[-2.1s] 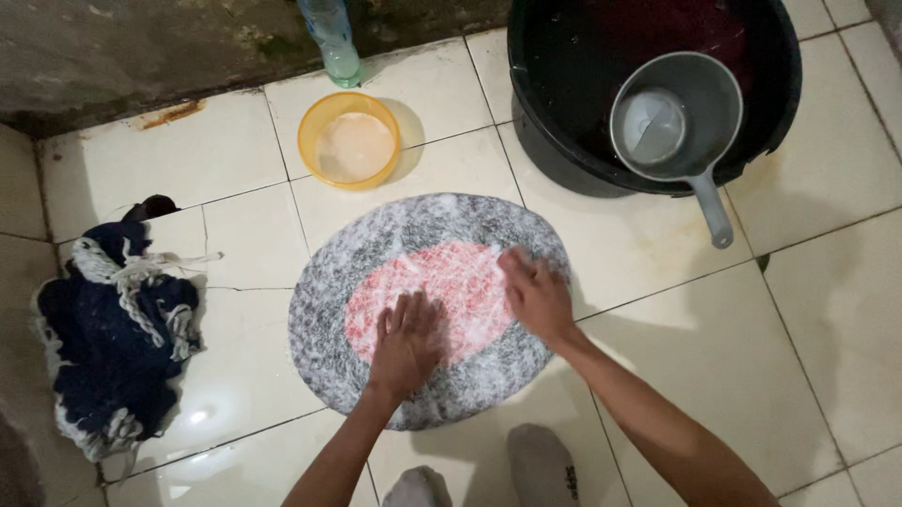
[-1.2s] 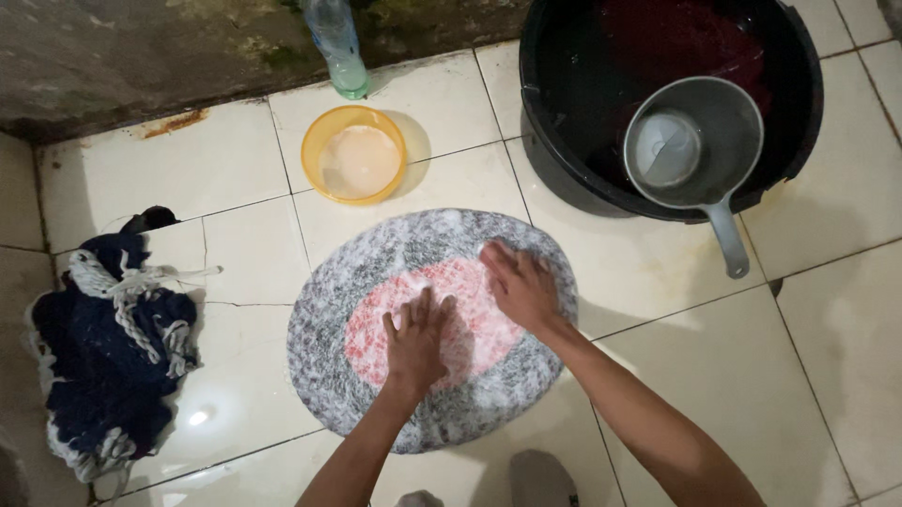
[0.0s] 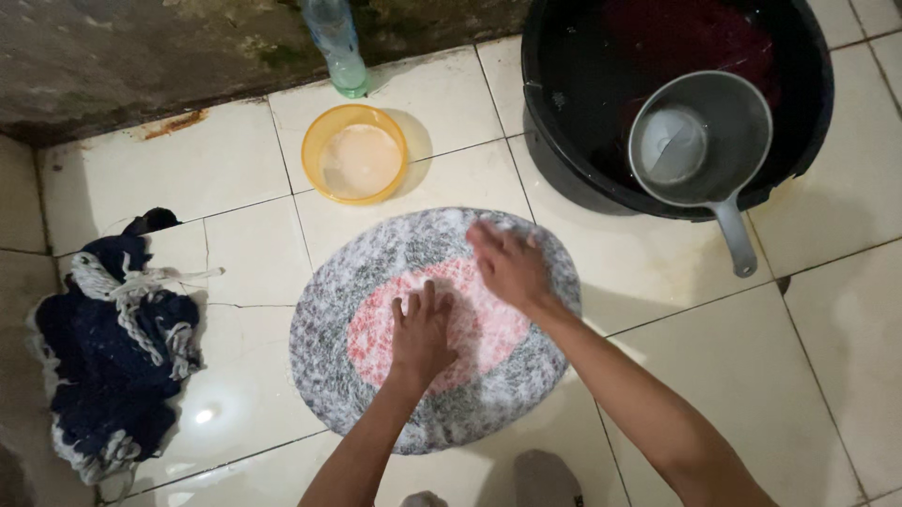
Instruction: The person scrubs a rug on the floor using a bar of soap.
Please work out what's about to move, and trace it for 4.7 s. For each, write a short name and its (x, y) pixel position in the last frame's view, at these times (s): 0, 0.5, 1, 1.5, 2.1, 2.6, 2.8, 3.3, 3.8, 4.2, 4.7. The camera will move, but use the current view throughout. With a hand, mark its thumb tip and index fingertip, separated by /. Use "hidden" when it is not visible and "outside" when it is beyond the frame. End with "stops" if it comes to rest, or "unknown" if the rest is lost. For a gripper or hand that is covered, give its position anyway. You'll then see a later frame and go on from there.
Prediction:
pink bar of soap: (481, 232) (482, 233) (478, 297) (462, 296) (485, 308) (491, 316) (513, 267) (517, 300) (520, 313) (507, 299) (513, 281)
oval grey and pink rug: (435, 330) (435, 338) (431, 366) (430, 367) (429, 364) stops
left hand: (452, 358)/(445, 297) (458, 341)/(448, 306) (457, 360)/(442, 336) (454, 359)/(445, 332) (454, 358)/(443, 335) (450, 358)/(440, 333) (451, 357)/(440, 334) (451, 356)/(440, 332) (450, 353)/(440, 331) (447, 351)/(439, 331) (448, 345)/(435, 341)
right hand: (482, 253)/(474, 227) (481, 257)/(477, 224) (484, 313)/(467, 296) (468, 309)/(452, 288) (489, 333)/(472, 306) (494, 338)/(478, 312) (512, 293)/(499, 273) (520, 326)/(506, 302) (522, 337)/(506, 315) (508, 323)/(499, 301) (513, 305)/(508, 276)

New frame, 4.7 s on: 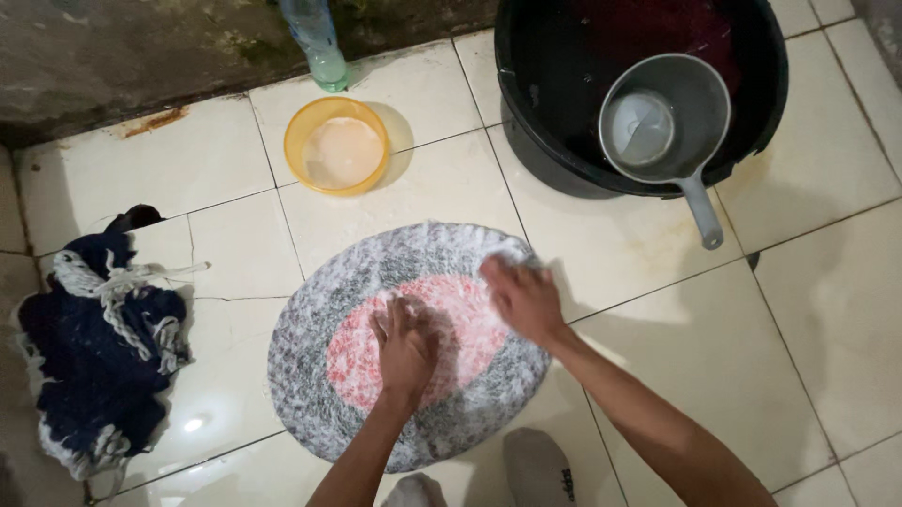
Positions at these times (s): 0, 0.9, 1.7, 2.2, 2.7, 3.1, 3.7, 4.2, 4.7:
pink bar of soap: (493, 268) (517, 285) (543, 293) (521, 279) (517, 290) (501, 331) (495, 315) (507, 311) (510, 312)
left hand: (433, 333)/(420, 330) (448, 344)/(419, 310) (452, 350)/(424, 309) (454, 354)/(427, 308) (449, 356)/(426, 311) (442, 356)/(431, 309) (438, 336)/(422, 305) (448, 361)/(419, 316) (444, 362)/(418, 318)
right hand: (495, 291)/(488, 262) (516, 305)/(506, 284) (540, 317)/(535, 290) (521, 300)/(519, 270) (519, 312)/(514, 283) (504, 353)/(495, 325) (495, 339)/(486, 313) (503, 331)/(492, 308) (513, 332)/(506, 304)

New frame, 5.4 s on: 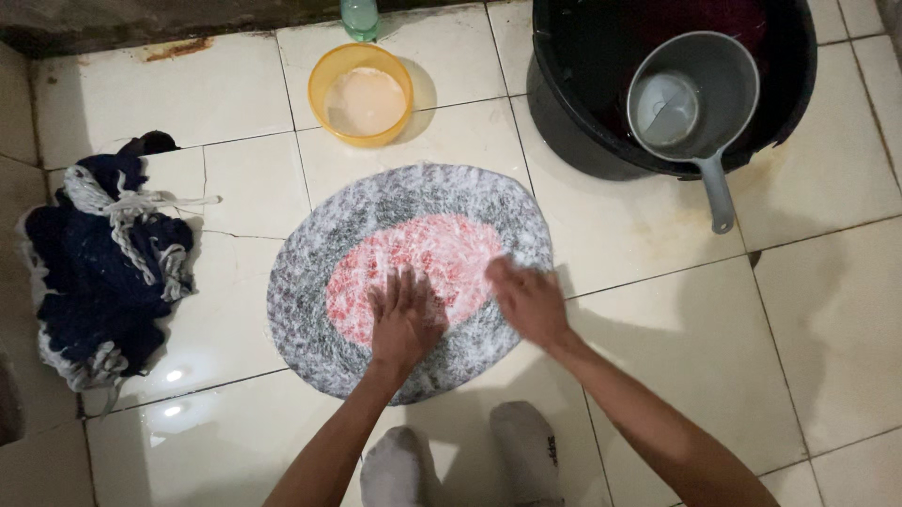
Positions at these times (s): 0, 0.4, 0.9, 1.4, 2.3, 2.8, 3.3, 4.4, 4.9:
pink bar of soap: (499, 269) (511, 273) (515, 293) (517, 253) (487, 306) (475, 285) (475, 252) (510, 244) (461, 271)
left hand: (442, 326)/(420, 276) (441, 323)/(421, 275) (439, 329)/(428, 284) (441, 336)/(428, 284) (442, 340)/(429, 288) (439, 339)/(428, 288) (441, 337)/(428, 288) (429, 326)/(412, 282) (423, 325)/(395, 278)
right hand: (498, 286)/(492, 259) (510, 301)/(497, 282) (512, 318)/(510, 286) (512, 276)/(503, 254) (488, 324)/(473, 302) (478, 308)/(466, 285) (476, 273)/(468, 255) (505, 267)/(507, 231) (464, 289)/(461, 268)

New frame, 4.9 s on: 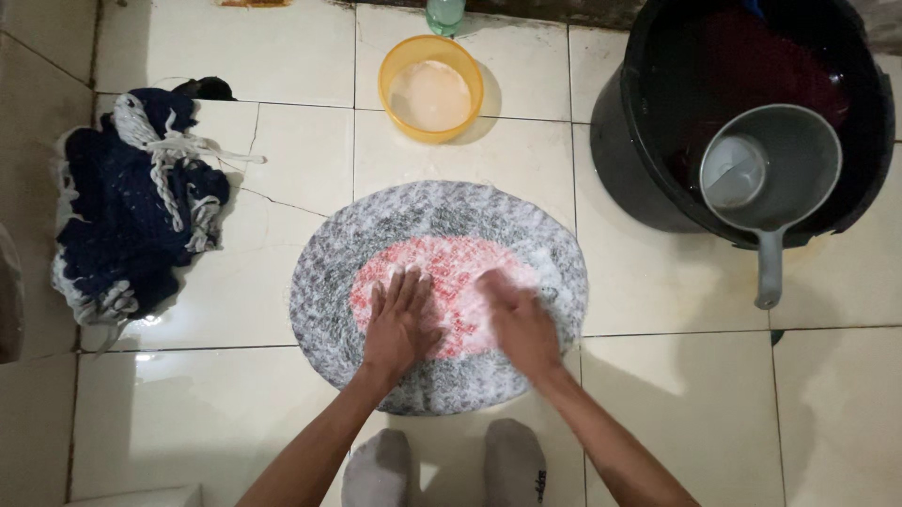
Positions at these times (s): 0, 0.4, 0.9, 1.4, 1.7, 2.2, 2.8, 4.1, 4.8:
pink bar of soap: (492, 283) (512, 264) (556, 243) (516, 266) (523, 234) (542, 230) (537, 217) (483, 233) (516, 234)
left hand: (443, 329)/(424, 276) (441, 331)/(425, 278) (443, 333)/(423, 278) (441, 331)/(424, 277) (436, 334)/(430, 273) (437, 336)/(444, 269) (438, 338)/(444, 267) (439, 336)/(446, 267) (443, 332)/(418, 254)
right hand: (492, 302)/(493, 280) (500, 292)/(507, 252) (541, 267)/(548, 235) (515, 291)/(508, 262) (510, 257)/(512, 229) (532, 254)/(532, 219) (523, 239)/(528, 208) (485, 265)/(472, 239) (512, 256)/(505, 228)

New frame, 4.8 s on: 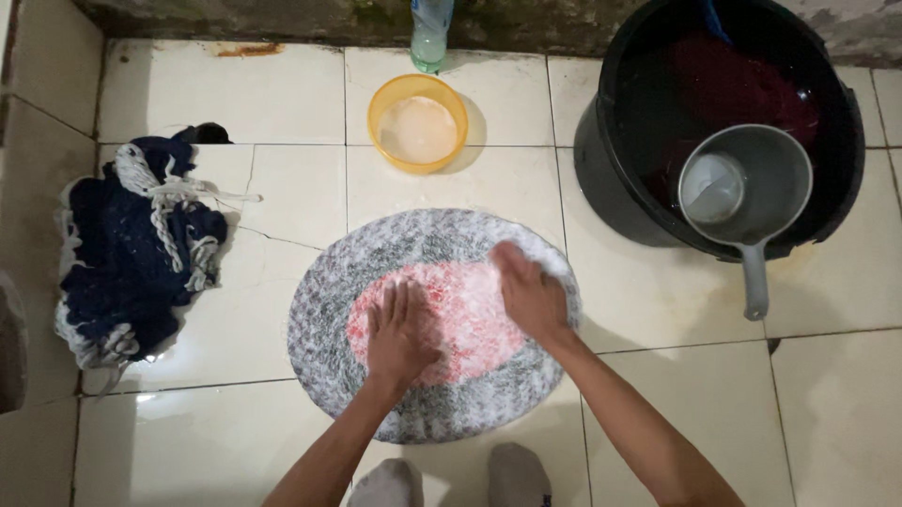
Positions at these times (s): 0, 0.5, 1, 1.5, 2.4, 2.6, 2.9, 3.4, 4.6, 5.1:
pink bar of soap: (507, 256) (500, 287) (489, 316) (489, 322) (488, 319) (517, 307) (512, 291) (515, 295) (495, 334) (521, 310)
left hand: (439, 356)/(412, 280) (439, 356)/(408, 287) (437, 356)/(408, 292) (439, 353)/(407, 296) (452, 365)/(438, 310) stops
right hand: (504, 278)/(496, 251) (494, 310)/(487, 292) (489, 346)/(474, 318) (485, 354)/(473, 322) (482, 351)/(472, 324) (517, 333)/(509, 308) (508, 322)/(502, 294) (511, 324)/(502, 294) (490, 365)/(480, 337) (512, 337)/(506, 309)

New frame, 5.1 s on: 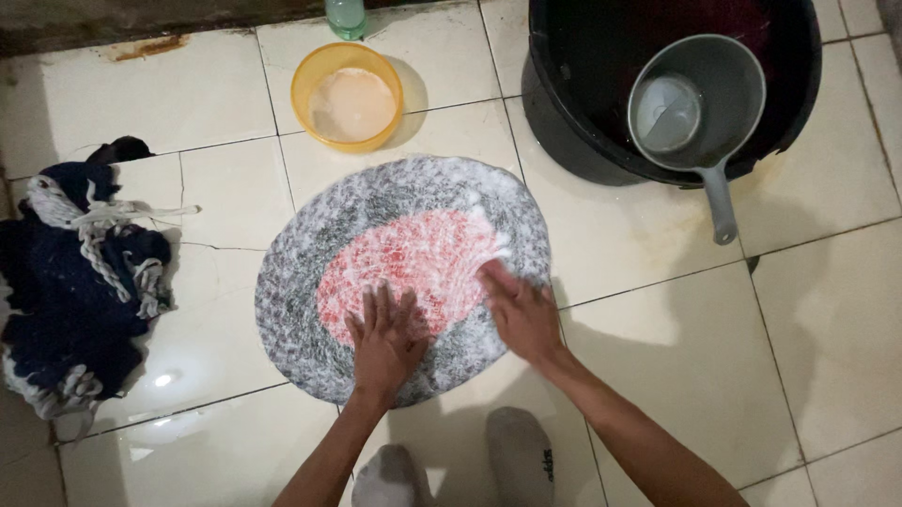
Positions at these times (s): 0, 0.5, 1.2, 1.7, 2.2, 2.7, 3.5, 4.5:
pink bar of soap: (495, 275) (504, 277) (503, 273) (513, 280) (502, 301) (491, 316) (475, 290) (491, 297)
right hand: (490, 303)/(480, 276) (505, 306)/(492, 279) (499, 304)/(489, 275) (513, 311)/(501, 285) (505, 330)/(487, 303) (487, 324)/(478, 312) (475, 324)/(461, 294) (492, 328)/(478, 300)

